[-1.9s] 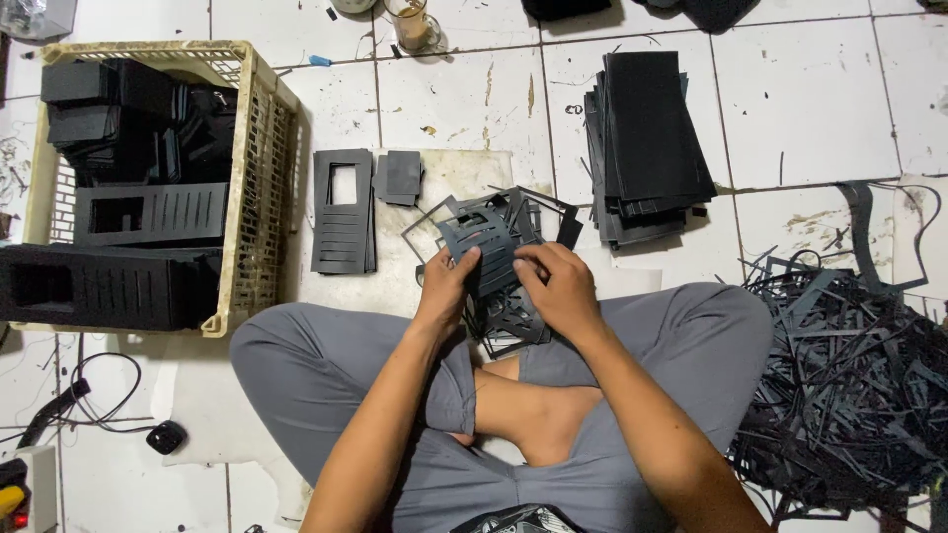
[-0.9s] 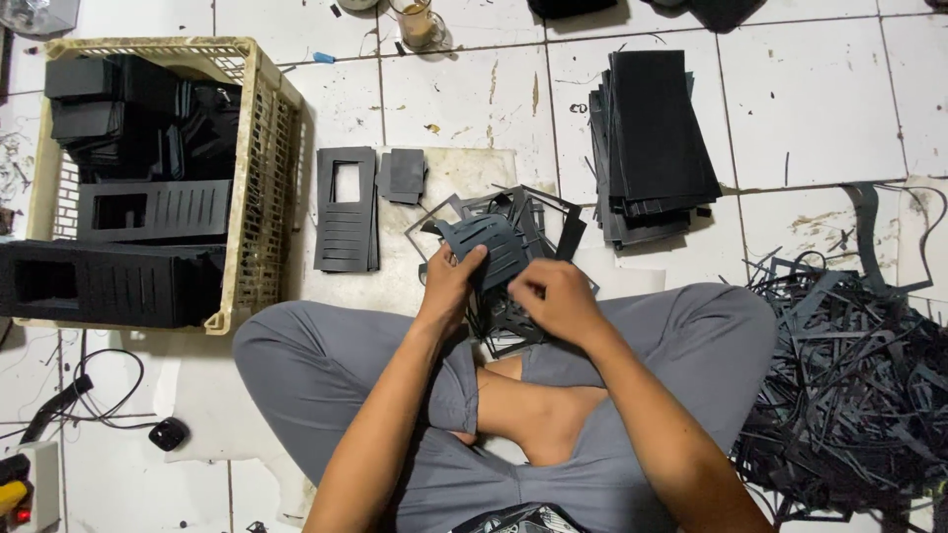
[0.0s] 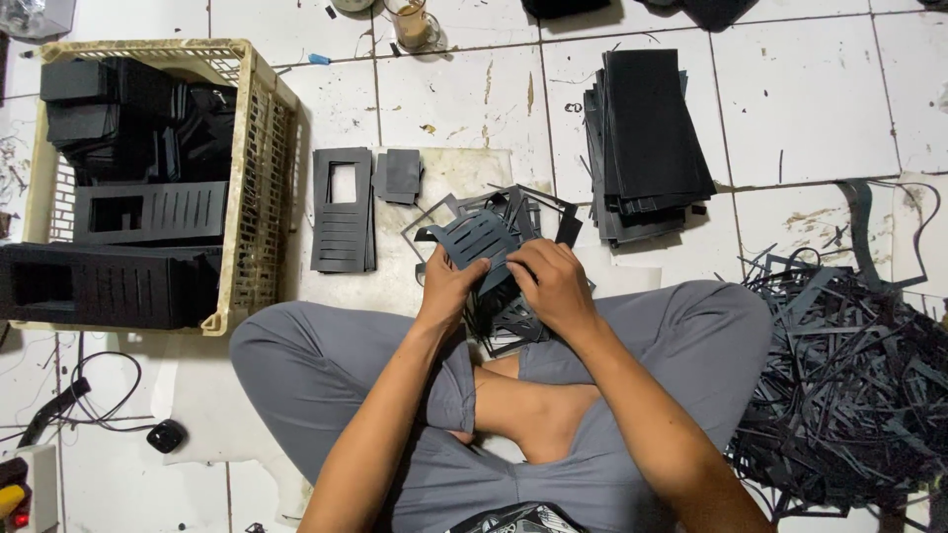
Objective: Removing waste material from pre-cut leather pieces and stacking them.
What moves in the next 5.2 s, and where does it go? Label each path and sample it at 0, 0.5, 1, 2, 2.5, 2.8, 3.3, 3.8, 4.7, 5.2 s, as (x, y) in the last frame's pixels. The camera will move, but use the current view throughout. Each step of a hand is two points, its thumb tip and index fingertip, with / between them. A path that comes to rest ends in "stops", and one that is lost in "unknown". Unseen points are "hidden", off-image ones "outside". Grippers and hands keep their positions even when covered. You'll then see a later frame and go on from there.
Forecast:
slotted black leather panel: (480, 244) (482, 243) (510, 263) (351, 198) (354, 215) stops
bunch of black leather offcuts: (524, 234) (524, 234) (524, 234) (524, 234) (524, 234) (524, 234) (498, 262) (507, 259) (713, 230) outside
left hand: (492, 266)/(474, 237) (468, 255)/(466, 237) (454, 236)/(472, 251) (310, 214)/(306, 190) (313, 226)/(309, 220) (309, 226)/(305, 240) (456, 269)/(437, 248) (481, 257)/(459, 238) (673, 289)/(674, 268) (884, 377)/(872, 346)
right hand: (511, 264)/(509, 260) (508, 284)/(510, 290) (532, 248)/(521, 237) (369, 224)/(375, 195) (367, 240)/(374, 220) (445, 271)/(438, 260) (533, 286)/(551, 258) (526, 255)/(550, 245) (719, 296)/(716, 269) outside

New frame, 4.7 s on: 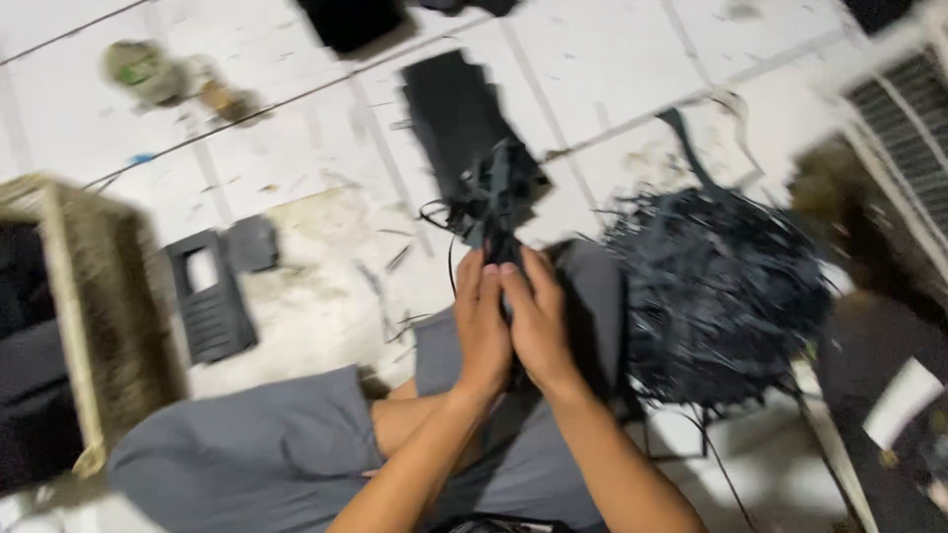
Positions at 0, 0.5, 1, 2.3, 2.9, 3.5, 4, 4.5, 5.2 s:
bunch of black leather offcuts: (489, 210) (773, 308) (771, 276) hidden hidden hidden hidden hidden hidden
small bunch of thin leather slivers: hidden (398, 301) (398, 301) (398, 301) (398, 301) (385, 303) (380, 315) (390, 312) (376, 317)
left hand: (487, 272)/(488, 251) (698, 277)/(687, 253) (669, 328)/(692, 307) (381, 327)/(368, 321) (370, 332)/(369, 318) (370, 322)/(353, 285) (354, 322)/(341, 271) (367, 339)/(359, 310) (355, 329)/(347, 303)
right hand: (505, 269)/(504, 244) (860, 335)/(899, 321) (785, 315)/(816, 297) (418, 301)/(401, 285) (448, 300)/(446, 297) (390, 291)/(371, 260) (400, 318)/(366, 293) (411, 344)/(393, 291) (385, 326)/(365, 287)

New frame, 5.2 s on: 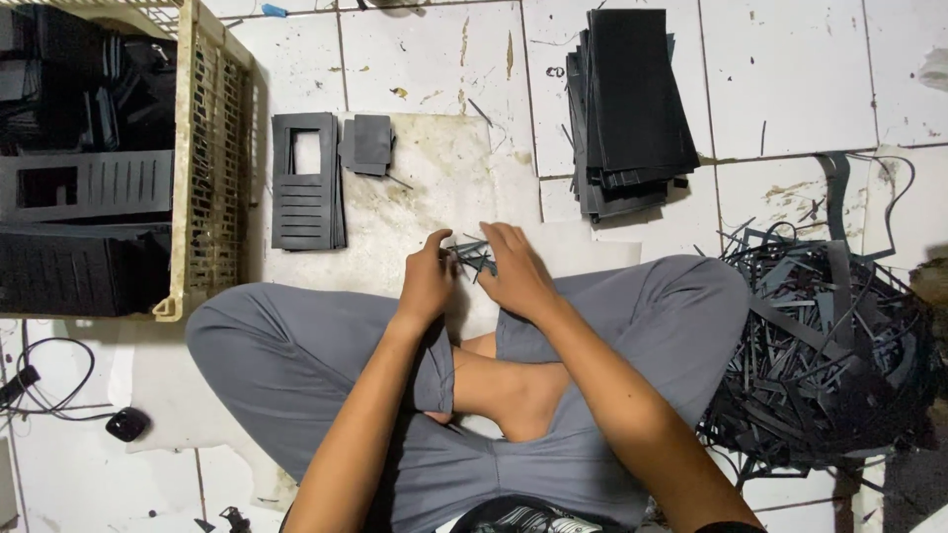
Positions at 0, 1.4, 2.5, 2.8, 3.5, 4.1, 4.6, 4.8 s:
small bunch of thin leather slivers: (470, 256) (475, 259) (449, 259) (487, 252) hidden hidden hidden hidden
slotted black leather panel: (638, 90) (638, 90) (638, 90) (638, 90) (638, 90) (638, 90) (648, 109) (647, 114)
left hand: (451, 262)/(451, 232) (444, 261)/(465, 241) (426, 243)/(438, 230) (418, 242)/(430, 230) (800, 376)/(807, 369) (637, 308)/(643, 301) (629, 186)/(632, 159) (623, 184)/(623, 157)
right hand: (489, 271)/(481, 224) (493, 265)/(483, 249) (474, 266)/(474, 270) (493, 263)/(491, 267) (937, 429)/(939, 409) (825, 343)/(841, 323) (683, 157)/(711, 147) (695, 159)/(706, 151)

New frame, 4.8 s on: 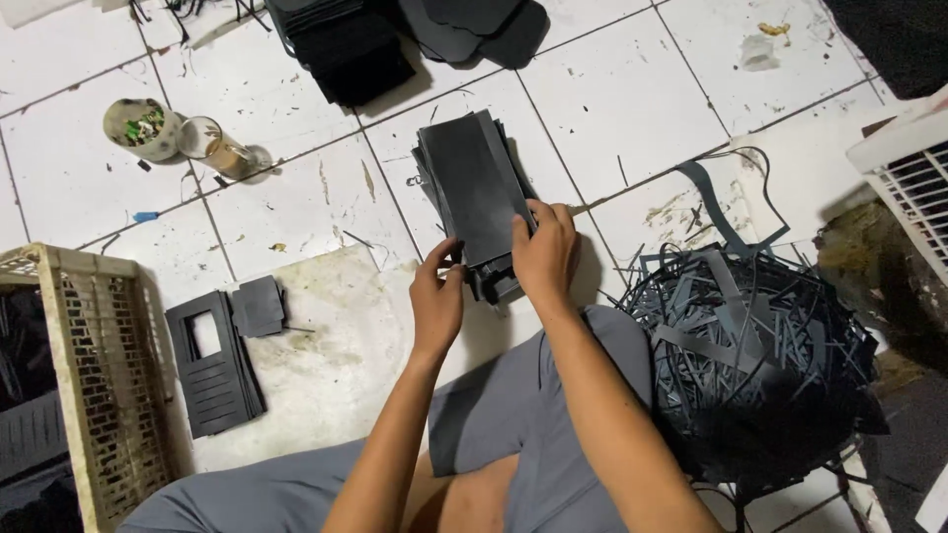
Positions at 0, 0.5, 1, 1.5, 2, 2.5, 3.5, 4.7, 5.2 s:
slotted black leather panel: (477, 185) (481, 186) (451, 316) (376, 363) (380, 364) (396, 369) (385, 386) (376, 383) (383, 370)
small black leather rectangle: hidden hidden hidden hidden (356, 335) (316, 329) (227, 307) stops
left hand: (458, 267)/(455, 239) (458, 274)/(457, 249) (405, 288)/(436, 300) (345, 352)/(358, 353) (370, 369)/(363, 353) (353, 350)/(349, 344) (351, 353)/(359, 359) (312, 345)/(341, 358) (288, 339)/(273, 331)
right hand: (519, 220)/(528, 208) (539, 224)/(535, 222) (481, 356)/(485, 362) (391, 363)/(393, 332) (367, 346)/(377, 350) (337, 335)/(338, 326) (376, 344)/(373, 348) (349, 353)/(356, 384) (378, 325)/(362, 346)

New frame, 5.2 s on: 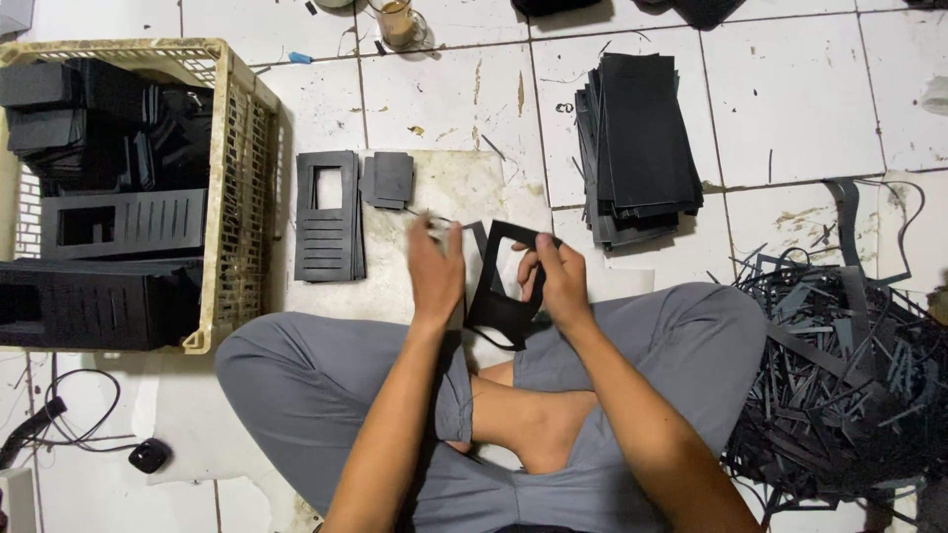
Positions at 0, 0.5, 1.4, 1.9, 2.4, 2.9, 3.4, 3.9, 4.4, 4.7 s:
slotted black leather panel: (508, 286) (499, 244) (486, 253) (501, 261) (493, 263) (494, 262) (497, 264) (483, 270) (496, 262) (485, 261)
thin black leather border trim: (474, 281) (445, 246) (551, 250) (550, 241) stops
left hand: (456, 222)/(431, 214) (502, 260)/(495, 273) (473, 247)/(478, 250) (495, 260)/(494, 262) (493, 255)/(495, 256) (490, 248)/(488, 243) (496, 262)/(490, 260) (488, 254)/(485, 263) (493, 258)/(489, 256) (489, 254)/(487, 255)
right hand: (545, 236)/(518, 252) (558, 203)/(522, 204) (542, 258)/(522, 264) (505, 268)/(506, 266) (513, 265)/(510, 267) (508, 268)/(505, 254) (500, 269)/(502, 266) (497, 279)/(500, 278) (499, 265)/(501, 268) (505, 266)/(501, 268)

